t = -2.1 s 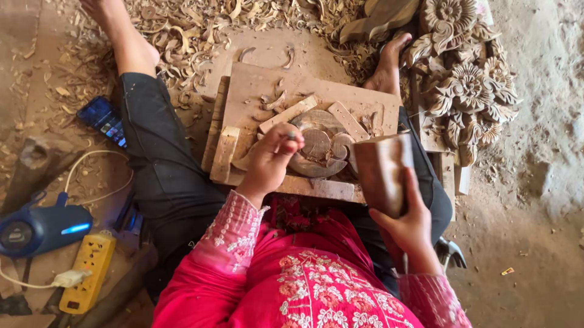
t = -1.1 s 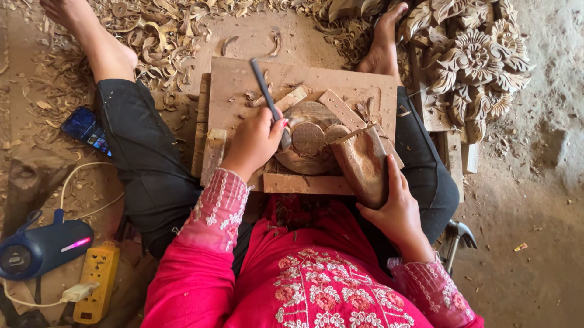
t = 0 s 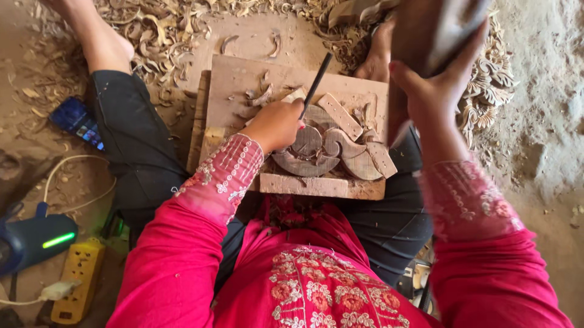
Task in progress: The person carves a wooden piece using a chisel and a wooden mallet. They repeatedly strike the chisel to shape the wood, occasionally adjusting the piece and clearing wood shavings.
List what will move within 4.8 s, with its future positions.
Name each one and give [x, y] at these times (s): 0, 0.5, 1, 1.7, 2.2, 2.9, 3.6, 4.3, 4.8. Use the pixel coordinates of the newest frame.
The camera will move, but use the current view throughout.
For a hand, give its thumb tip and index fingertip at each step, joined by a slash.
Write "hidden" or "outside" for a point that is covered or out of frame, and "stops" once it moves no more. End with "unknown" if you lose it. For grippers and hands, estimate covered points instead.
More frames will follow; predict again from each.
wooden mallet: [431, 46] [369, 66] [435, 66] [435, 81] [419, 51] [359, 169] [355, 166] [347, 168] [406, 178]
flared steel chisel: [314, 88] [317, 101] [264, 118] [284, 116] [286, 113] [202, 129] [134, 152] hidden hidden
left hand: [301, 124]/[297, 113] [296, 130]/[299, 121] [270, 137]/[277, 135] [285, 139]/[281, 130] [286, 139]/[281, 136] [234, 138]/[226, 133] [163, 151]/[164, 151] [51, 235]/[56, 231] [136, 185]/[133, 183]
right hand: [393, 76]/[458, 11] [386, 95]/[402, 42] [404, 123]/[476, 72] [392, 150]/[476, 92] [361, 100]/[359, 70] [364, 206]/[390, 156] [356, 203]/[382, 156] [345, 204]/[369, 161] [404, 197]/[404, 169]

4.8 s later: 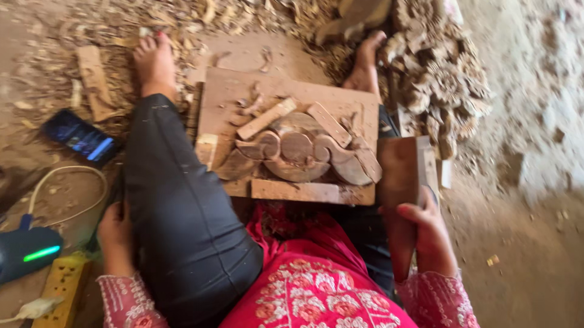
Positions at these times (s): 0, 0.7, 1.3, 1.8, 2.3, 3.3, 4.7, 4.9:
wooden mallet: [401, 187] [383, 194] [388, 178] [392, 165] [398, 165] [403, 175] [368, 187] [377, 190]
dark steel chisel: hidden hidden hidden hidden hidden hidden [247, 193] [343, 180]
left hand: [129, 201]/[126, 200] [127, 196]/[135, 199] [81, 222]/[72, 220] [172, 201]/[165, 190] [167, 201]/[159, 194] [158, 194]/[147, 193] [208, 80]/[206, 72] [337, 180]/[329, 180]
right hand: [402, 205]/[399, 180] [372, 218]/[410, 191] unknown

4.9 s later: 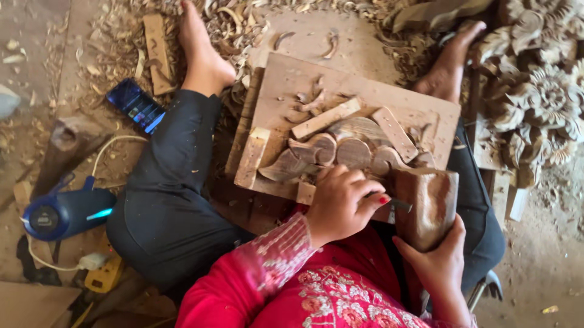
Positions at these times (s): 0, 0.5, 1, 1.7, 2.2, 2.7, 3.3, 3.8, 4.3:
wooden mallet: [425, 210] [456, 216] [486, 203] [513, 200] [441, 154] [493, 119] [398, 111] [469, 65] [469, 79]
dark steel chisel: [392, 202] [384, 181] [384, 171] [390, 168] [375, 151] [372, 132] [355, 112] [342, 102] [368, 120]
left hand: [385, 202]/[376, 197] [380, 180]/[365, 179] [378, 168]/[364, 172] [391, 169]/[374, 175] [368, 154]/[354, 165] [368, 132]/[355, 147] [345, 113]/[340, 126] [332, 109]/[330, 122] [358, 124]/[354, 129]
right hand: [398, 240]/[456, 215] [430, 251]/[491, 215] [423, 231]/[451, 182] [449, 231]/[474, 179] [432, 204]/[455, 143] [472, 170]/[497, 103] [384, 130]/[389, 39] [396, 114]/[393, 38] [496, 123]/[478, 89]

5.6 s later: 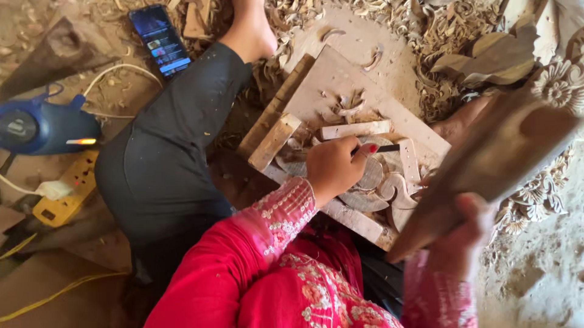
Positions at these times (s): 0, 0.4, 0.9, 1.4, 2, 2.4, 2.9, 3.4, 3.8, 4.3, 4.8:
wooden mallet: [493, 164] [413, 206] [433, 230] [408, 200] [407, 198] [406, 198] [532, 138] [346, 83] [428, 181] [463, 238] [433, 202]
dark steel chisel: [379, 149] [371, 177] [311, 155] [250, 133] [283, 108] [286, 109] [298, 124] [312, 126] [272, 102] [369, 216] [370, 172]
left hand: [373, 149]/[355, 159] [371, 174]/[349, 175] [359, 226]/[340, 216] [283, 129]/[279, 127] [295, 116]/[287, 109] [301, 122]/[294, 114] [310, 132]/[307, 130] [313, 132]/[312, 128] [290, 121]/[294, 114] [369, 220]/[355, 206] [388, 183]/[367, 180]
right hand: [464, 193]/[479, 152] [411, 239]/[441, 191] [415, 254]/[461, 213] [384, 231]/[439, 201] [381, 226]/[443, 198] [381, 226]/[442, 199] [417, 186]/[557, 159] [383, 126]/[411, 64] [402, 222]/[471, 179] [420, 268]/[497, 247] [407, 262]/[486, 204]

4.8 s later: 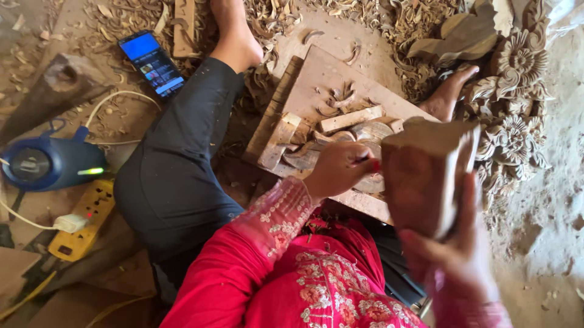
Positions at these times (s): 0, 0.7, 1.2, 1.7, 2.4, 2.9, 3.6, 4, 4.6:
wooden mallet: [427, 180] [447, 142] [490, 154] [512, 116] [400, 90] [481, 81] [400, 85] [441, 72] [468, 100]
dark steel chisel: [365, 160] [379, 136] [388, 141] [372, 107] [368, 100] [364, 95] [351, 91] [358, 95] [368, 102]
left hand: [384, 168]/[363, 169] [378, 137]/[366, 144] [399, 144]/[373, 154] [371, 108]/[358, 125] [360, 99]/[354, 108] [362, 95]/[357, 104] [354, 90]/[350, 101] [354, 96]/[347, 108] [368, 104]/[356, 117]
right hand: [412, 238]/[474, 176] [415, 195]/[478, 117] [456, 202]/[538, 140] [490, 164]/[551, 115] [416, 127]/[461, 75] [444, 130]/[527, 86] [407, 115]/[445, 65] [406, 121]/[454, 80] [429, 136]/[498, 99]

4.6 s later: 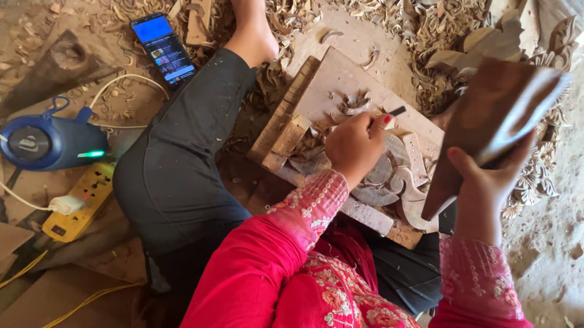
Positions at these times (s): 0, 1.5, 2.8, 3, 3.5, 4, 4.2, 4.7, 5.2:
wooden mallet: [493, 123] [388, 159] [384, 168] stops
dark steel chisel: [391, 115] [259, 149] [197, 208] [178, 196] [184, 175] [336, 75] [330, 70] [297, 89] [291, 85]
wooden work board with carving: [360, 150] [360, 150] [360, 150] [351, 161] [356, 147] [350, 157] [350, 152] [341, 122] [329, 98]
left hand: [390, 117]/[376, 129] [283, 147]/[278, 146] [211, 209]/[188, 188] [192, 193]/[172, 173] [202, 162]/[181, 150] [341, 81]/[327, 73] [331, 78]/[317, 70] [304, 99]/[282, 97] [298, 96]/[271, 95]
right hand: [450, 155]/[527, 125] [383, 202]/[431, 166] [417, 248]/[387, 229] [402, 244]/[377, 223] [438, 211]/[418, 202] [425, 243]/[405, 212] [427, 235]/[411, 209] [488, 145]/[456, 127] [400, 183]/[391, 176]

